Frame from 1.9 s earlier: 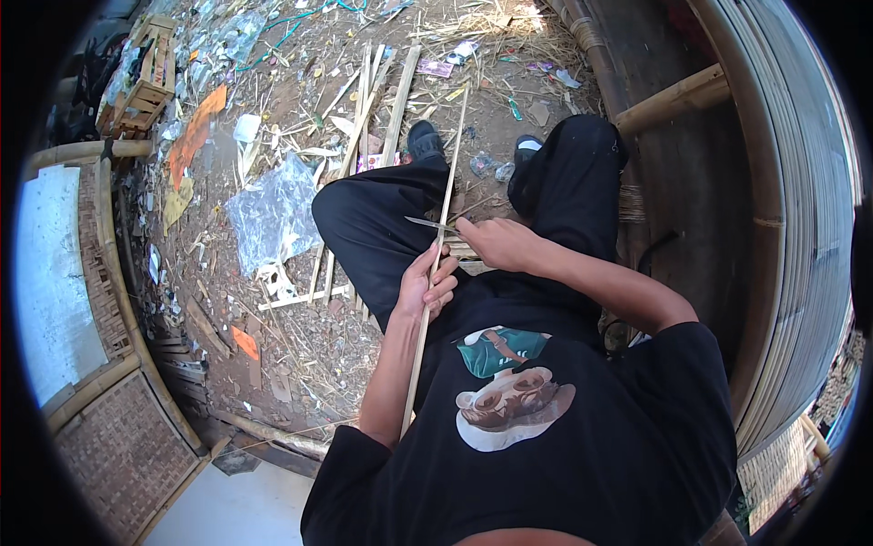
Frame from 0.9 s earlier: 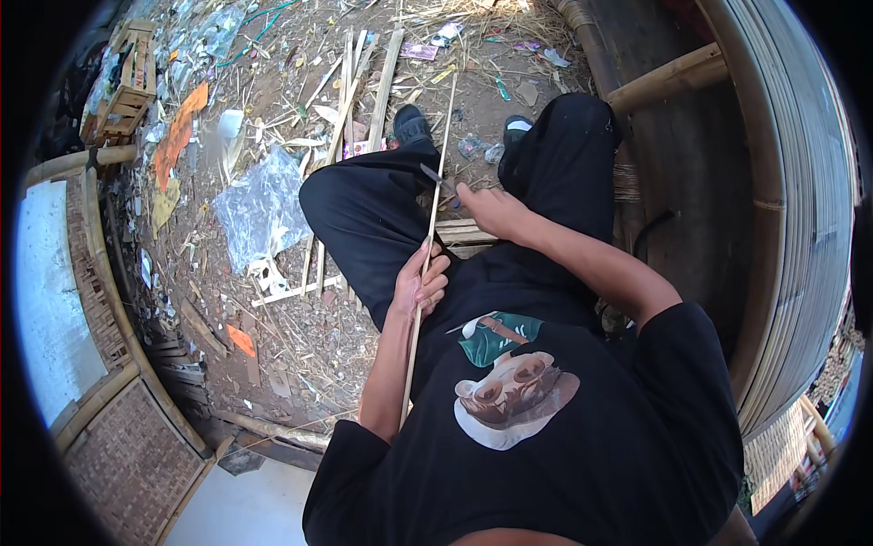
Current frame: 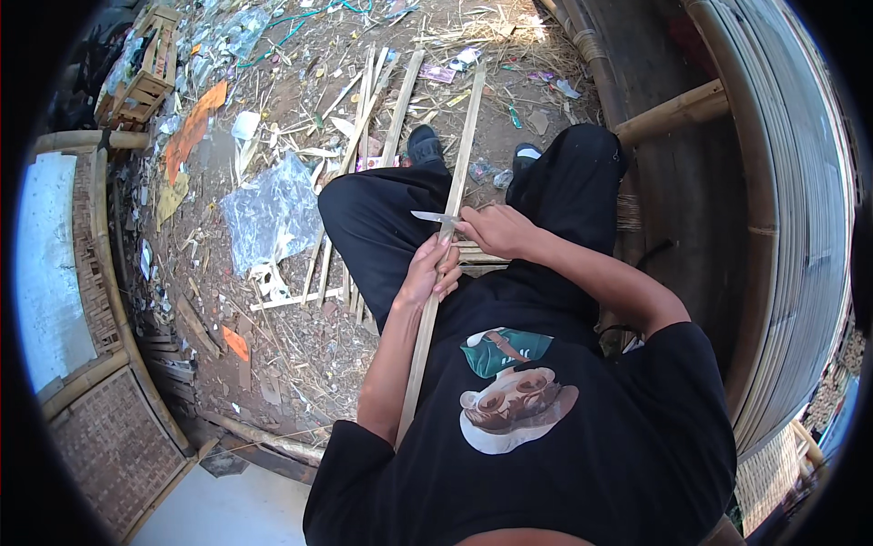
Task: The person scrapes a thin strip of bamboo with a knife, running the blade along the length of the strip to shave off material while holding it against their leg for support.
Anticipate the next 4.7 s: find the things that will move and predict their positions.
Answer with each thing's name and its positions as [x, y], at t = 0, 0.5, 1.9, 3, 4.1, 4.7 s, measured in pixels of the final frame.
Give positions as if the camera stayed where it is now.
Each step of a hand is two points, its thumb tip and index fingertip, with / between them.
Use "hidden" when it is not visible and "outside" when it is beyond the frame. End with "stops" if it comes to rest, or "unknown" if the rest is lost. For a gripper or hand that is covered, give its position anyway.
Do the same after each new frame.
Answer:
long thin bamboo strip: [445, 239] [443, 240] [440, 240] [449, 237] [447, 188] [452, 221]
small knife with pink handle: [449, 220] [458, 197] [452, 203] [497, 106] [458, 164] [459, 196]
left hand: [445, 234]/[456, 236] [443, 239]/[453, 245] [437, 245]/[448, 252] [440, 304]/[445, 311] [450, 180]/[458, 191] [457, 204]/[460, 218]
right hand: [461, 222]/[472, 218] [465, 211]/[481, 213] [465, 202]/[481, 206] [480, 103]/[484, 122] [474, 176]/[485, 171] [478, 202]/[483, 199]

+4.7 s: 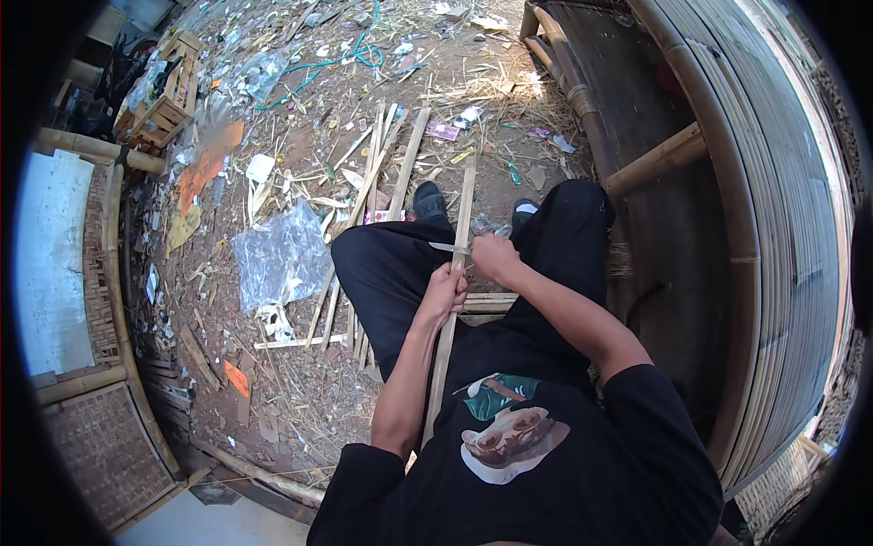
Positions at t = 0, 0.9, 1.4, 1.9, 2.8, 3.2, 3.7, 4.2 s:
long thin bamboo strip: [454, 273] [456, 287] [457, 284] [458, 287] [452, 297] [452, 287] [456, 296] [449, 294]
small knife with pink handle: [461, 250] [463, 258] [462, 253] [458, 261] [481, 196] [459, 251] [462, 248] [464, 209]
left hand: [459, 257]/[462, 270] [460, 267]/[464, 279] [460, 270]/[465, 283] [462, 272]/[464, 285] [457, 291]/[459, 306] [452, 277]/[461, 288] [458, 281]/[461, 295] [449, 289]/[455, 302]
right hand: [479, 256]/[483, 253] [483, 266]/[488, 260] [483, 262]/[486, 254] [477, 268]/[480, 264] [488, 210]/[493, 205] [480, 263]/[484, 254] [478, 265]/[483, 257] [479, 222]/[485, 215]

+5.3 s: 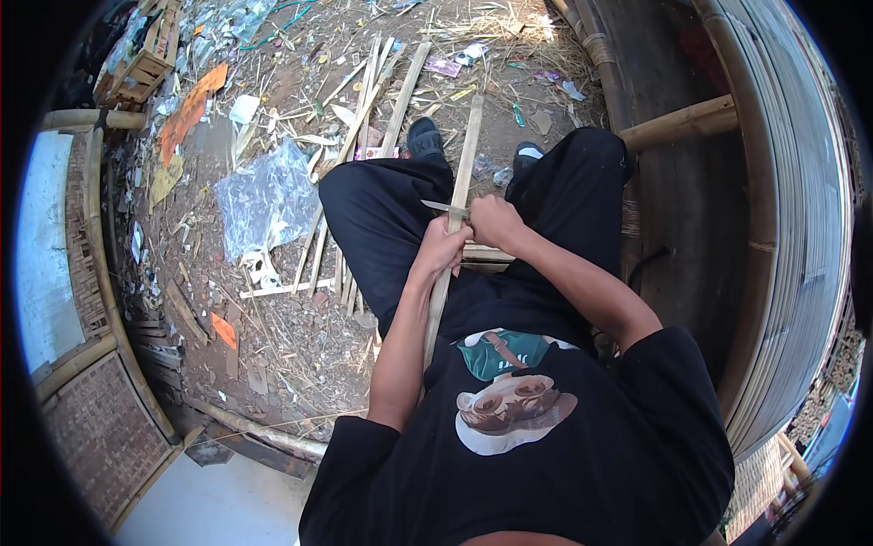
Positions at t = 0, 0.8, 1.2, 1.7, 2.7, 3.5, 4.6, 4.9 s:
small knife with pink handle: [457, 212] [461, 197] [456, 204] [456, 210] [456, 199] [483, 135] [455, 194] [449, 215]
left hand: [472, 226]/[467, 229] [473, 235]/[463, 226] [473, 239]/[464, 229] [474, 235]/[469, 230] [461, 238]/[453, 240] [459, 249]/[450, 250] [465, 224]/[463, 198] [461, 224]/[458, 221]
right hand: [469, 224]/[483, 215] [482, 212]/[488, 204] [477, 217]/[481, 207] [473, 224]/[479, 212] [475, 214]/[479, 206] [493, 152]/[496, 146] [470, 209]/[477, 206] [471, 228]/[476, 223]

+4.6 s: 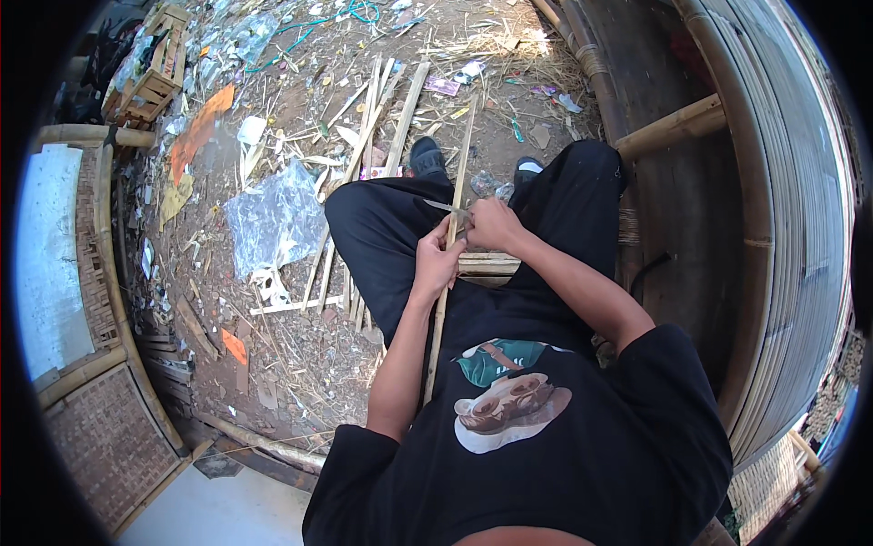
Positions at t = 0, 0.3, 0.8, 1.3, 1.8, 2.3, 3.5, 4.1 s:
small knife with pink handle: [457, 210] [452, 231] [450, 232] [456, 223] [457, 201] [453, 234] [470, 157] [503, 120]
left hand: [467, 238]/[464, 214] [463, 239]/[461, 236] [457, 238]/[457, 236] [458, 237]/[458, 234] [455, 240]/[454, 237] [460, 239]/[459, 238] [450, 248]/[451, 250] [454, 266]/[456, 265]
right hand: [472, 225]/[479, 221] [474, 243]/[479, 238] [468, 237]/[472, 234] [472, 235]/[480, 228] [469, 229]/[476, 224] [469, 246]/[475, 241] [476, 167]/[480, 157] [501, 135]/[501, 132]

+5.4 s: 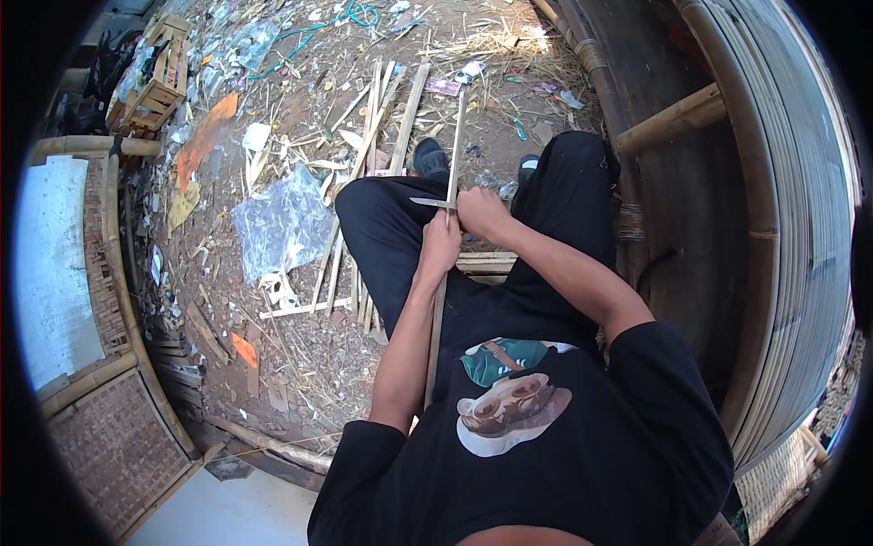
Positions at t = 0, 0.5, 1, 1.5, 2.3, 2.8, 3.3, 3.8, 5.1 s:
long thin bamboo strip: [449, 221] [455, 230] [453, 226] [453, 233] [427, 233] [452, 245] [460, 240] [462, 244] [461, 250]
small knife with pink handle: [445, 205] [459, 183] [462, 176] [452, 193] [450, 183] [456, 211] [455, 221] [462, 196] [461, 224]
left hand: [454, 210]/[454, 213] [457, 224]/[453, 229] [458, 226]/[454, 226] [456, 230]/[454, 215] [432, 221]/[440, 228] [469, 239]/[466, 243] [468, 240]/[463, 235] [466, 246]/[461, 241] [466, 242]/[458, 248]
right hand: [463, 212]/[469, 207] [469, 202]/[475, 194] [480, 189]/[483, 180] [470, 210]/[474, 202] [466, 206]/[473, 201] [477, 228]/[482, 219] [478, 235]/[482, 224] [484, 216]/[486, 204] [483, 232]/[485, 225]

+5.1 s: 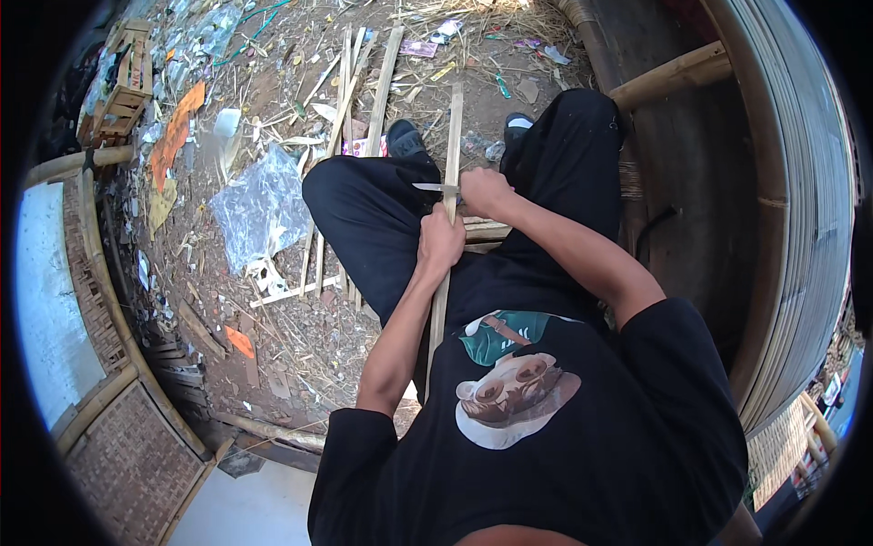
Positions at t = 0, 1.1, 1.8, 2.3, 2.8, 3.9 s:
long thin bamboo strip: [450, 216] [447, 216] [435, 190] [400, 190] [411, 194] [452, 215]
small knife with pink handle: [447, 188] [462, 129] [456, 109] [520, 147] [598, 89] [454, 153]
left hand: [455, 208]/[447, 214] [455, 216]/[446, 223] [437, 187]/[448, 203] [398, 175]/[417, 184] [408, 172]/[422, 183] [450, 246]/[450, 229]
right hand: [472, 196]/[473, 188] [481, 149]/[484, 140] [458, 126]/[484, 132] [524, 153]/[515, 170] [575, 82]/[563, 94] [460, 155]/[476, 168]

